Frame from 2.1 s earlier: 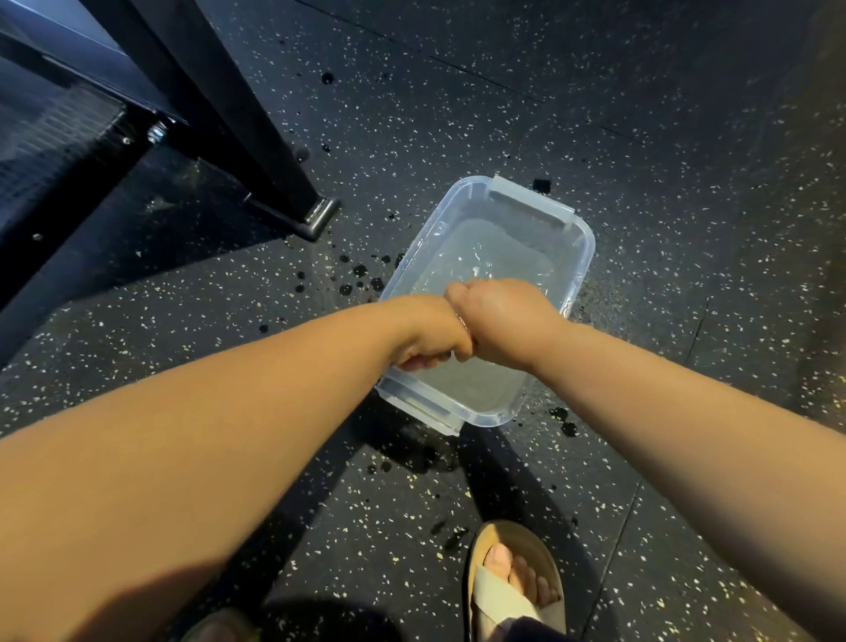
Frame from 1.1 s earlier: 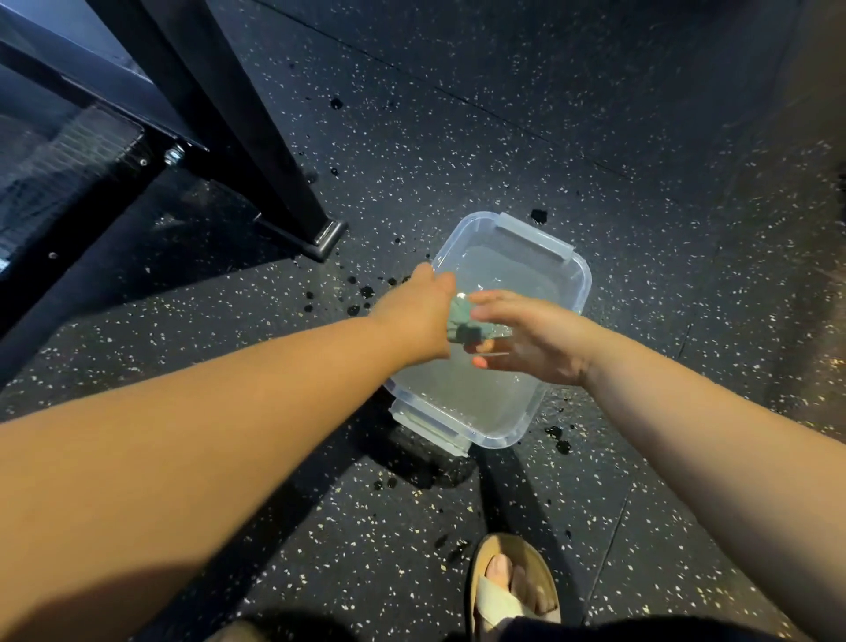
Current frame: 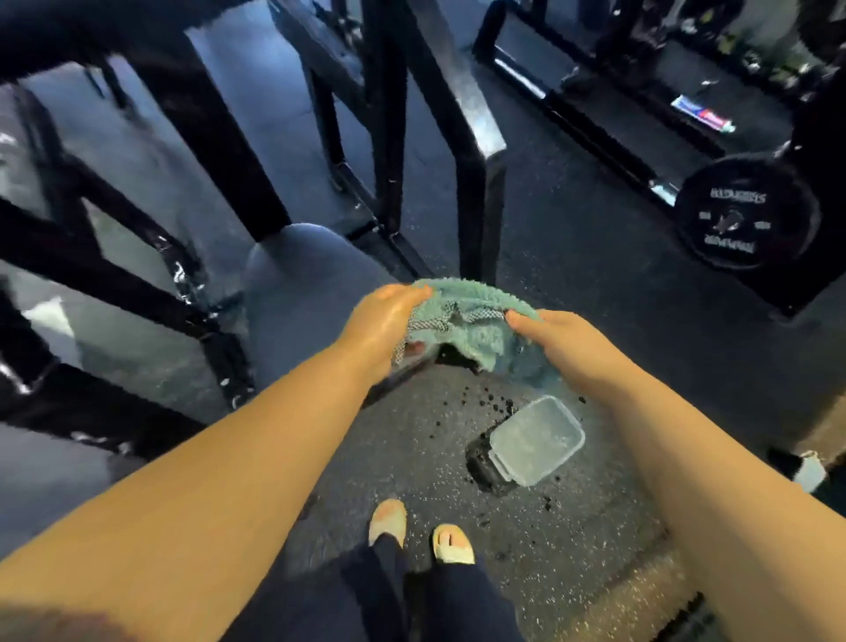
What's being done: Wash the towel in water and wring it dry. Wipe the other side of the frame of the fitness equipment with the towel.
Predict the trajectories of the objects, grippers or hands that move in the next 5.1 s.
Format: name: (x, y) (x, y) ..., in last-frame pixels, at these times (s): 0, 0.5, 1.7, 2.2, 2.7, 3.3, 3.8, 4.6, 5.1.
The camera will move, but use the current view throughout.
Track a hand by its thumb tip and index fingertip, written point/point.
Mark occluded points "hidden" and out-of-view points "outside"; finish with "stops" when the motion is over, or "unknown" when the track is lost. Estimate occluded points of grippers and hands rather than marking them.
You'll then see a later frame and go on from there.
teal towel: (469, 324) (154, 464) outside outside outside outside outside outside outside
left hand: (429, 291)/(431, 297) (40, 468)/(122, 493) outside outside outside outside outside outside outside
right hand: (503, 310)/(504, 334) (42, 427)/(113, 428) outside outside outside outside outside outside outside

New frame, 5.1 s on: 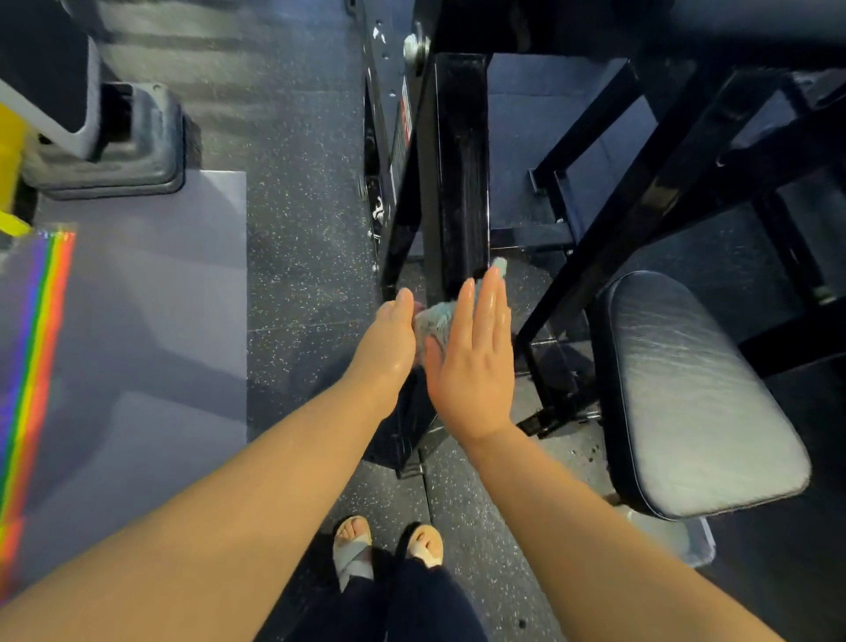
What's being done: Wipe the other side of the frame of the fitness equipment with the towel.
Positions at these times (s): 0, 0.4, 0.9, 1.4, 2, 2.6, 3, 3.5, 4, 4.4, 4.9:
teal towel: (449, 318) (474, 160) (484, 132) (450, 137) (508, 266) (449, 147) (459, 99) (466, 170) (478, 316) (473, 378) (460, 405)
left hand: (410, 282)/(425, 305) (399, 214)/(422, 219) (394, 193)/(428, 213) (391, 184)/(424, 217) (423, 204)/(434, 214) (400, 139)/(439, 167) (404, 125)/(438, 154) (408, 225)/(443, 251) (420, 307)/(450, 327) (422, 343)/(442, 350) (408, 380)/(432, 368)
right hand: (434, 329)/(470, 284) (427, 199)/(451, 132) (489, 127)/(510, 88) (433, 178)/(457, 104) (526, 241)/(541, 209) (428, 197)/(464, 139) (427, 104)/(493, 65) (428, 192)/(492, 154) (449, 318)/(502, 298) (447, 380)/(499, 362) (479, 409)/(496, 396)

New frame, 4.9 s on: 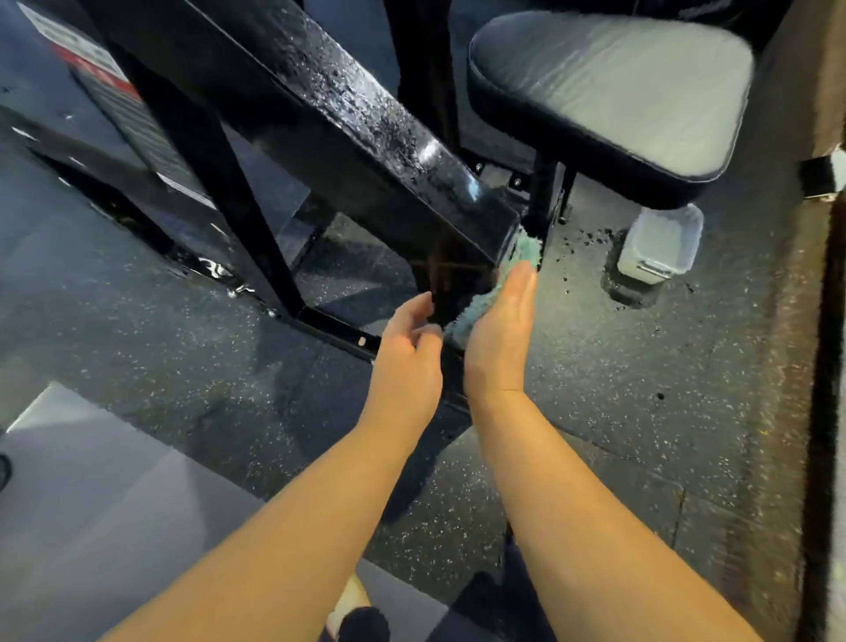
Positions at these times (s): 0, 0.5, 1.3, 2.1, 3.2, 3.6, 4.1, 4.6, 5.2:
teal towel: (494, 289) (503, 299) (494, 310) (467, 284) (456, 351) (457, 323) (460, 368) (461, 393) (468, 394)
left hand: (432, 322)/(437, 287) (438, 320)/(432, 298) (418, 310)/(441, 312) (393, 293)/(438, 297) (414, 361)/(435, 352) (415, 350)/(440, 336) (425, 362)/(446, 355) (426, 357)/(451, 359) (426, 355)/(445, 357)
right hand: (516, 267)/(509, 246) (507, 301)/(506, 267) (504, 307)/(483, 291) (444, 308)/(430, 280) (462, 371)/(437, 347) (460, 339)/(435, 320) (469, 385)/(447, 362) (463, 411)/(440, 393) (483, 402)/(453, 389)

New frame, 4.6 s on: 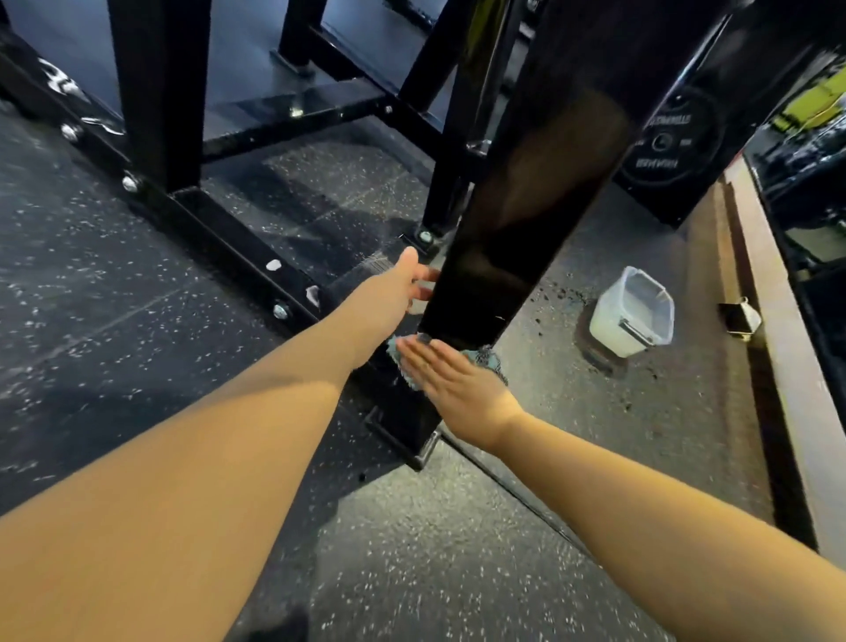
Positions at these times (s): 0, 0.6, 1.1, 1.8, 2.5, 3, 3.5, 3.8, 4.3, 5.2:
teal towel: (436, 360) (455, 357) (424, 376) (420, 393) (453, 360) (431, 378) (422, 399) (448, 357) (469, 322) (449, 396)
left hand: (412, 250)/(449, 276) (412, 248)/(439, 272) (412, 257)/(431, 279) (408, 280)/(433, 293) (414, 299)/(437, 306) (416, 299)/(438, 312) (419, 301)/(442, 310) (423, 299)/(443, 308) (420, 287)/(443, 304) (430, 306)/(453, 316)
right hand: (434, 392)/(395, 356) (475, 380)/(431, 341) (414, 402)/(382, 365) (434, 408)/(392, 375) (457, 384)/(424, 349) (441, 404)/(415, 372) (425, 428)/(396, 391) (468, 378)/(434, 342) (470, 337)/(491, 308) (457, 403)/(447, 395)

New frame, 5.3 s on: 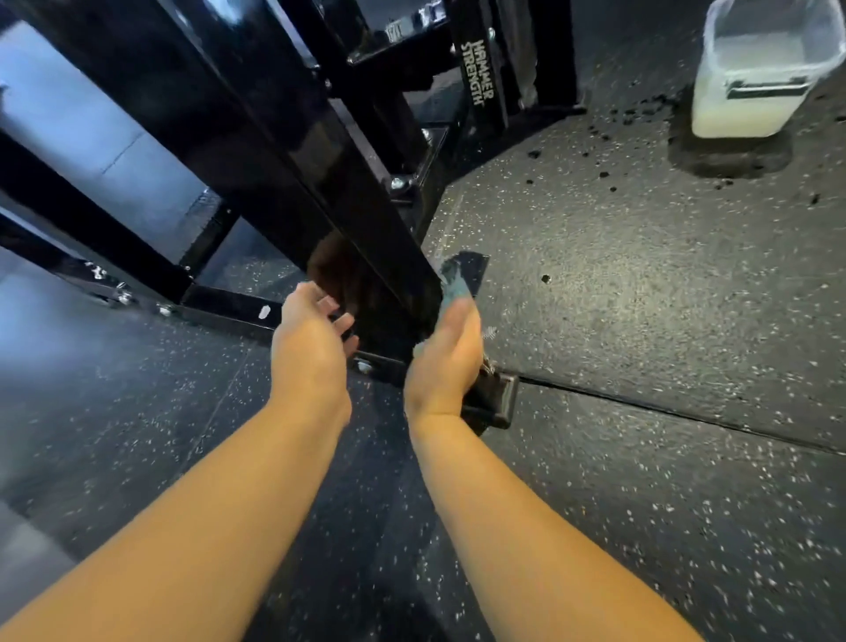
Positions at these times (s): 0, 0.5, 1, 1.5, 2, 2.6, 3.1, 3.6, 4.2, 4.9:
teal towel: (453, 291) (486, 345) (459, 281) (484, 342) (424, 275) (464, 335) (476, 278) (431, 275) (428, 265) (297, 62)
left hand: (315, 286)/(338, 286) (323, 299)/(342, 296) (280, 249)/(300, 236) (287, 258)/(304, 236) (328, 243)/(362, 223) (402, 284)/(411, 277) (470, 340)/(489, 287) (251, 212)/(291, 203) (272, 240)/(335, 242) (82, 101)/(215, 107)
right hand: (461, 301)/(458, 286) (497, 342)/(474, 339) (453, 279)/(461, 265) (475, 316)/(478, 322) (422, 260)/(398, 205) (480, 376)/(456, 319) (463, 259)/(472, 251) (415, 289)/(439, 243) (434, 253)/(437, 224) (236, 7)/outside

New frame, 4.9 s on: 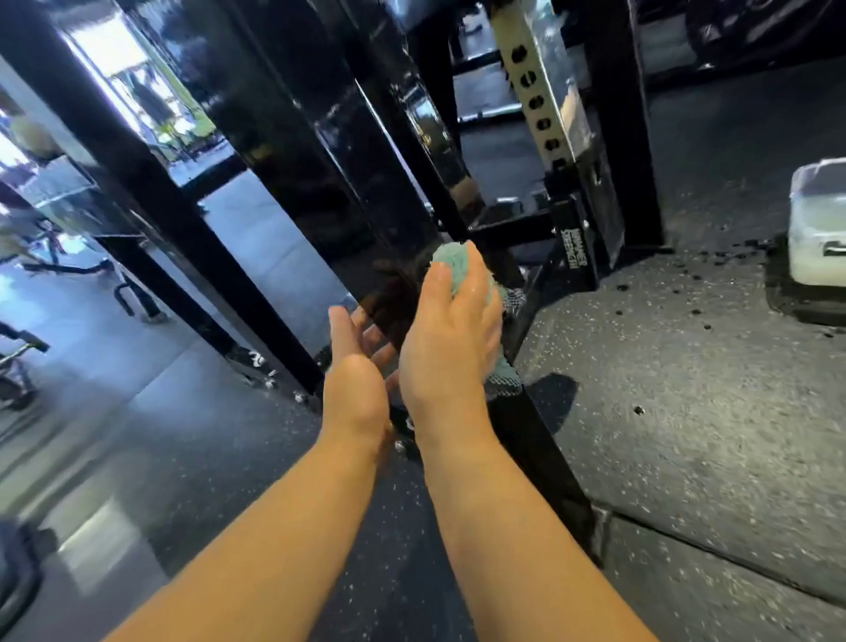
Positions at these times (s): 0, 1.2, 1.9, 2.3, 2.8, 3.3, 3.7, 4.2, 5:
teal towel: (463, 285) (270, 53) outside outside outside outside outside outside (497, 429)
left hand: (342, 302)/(402, 296) (219, 162)/(294, 157) (105, 51)/(175, 47) outside outside outside outside (243, 198)/(279, 180) (423, 394)/(454, 396)
right hand: (439, 268)/(458, 236) (259, 89)/outside outside outside outside outside outside outside (494, 459)/(468, 433)

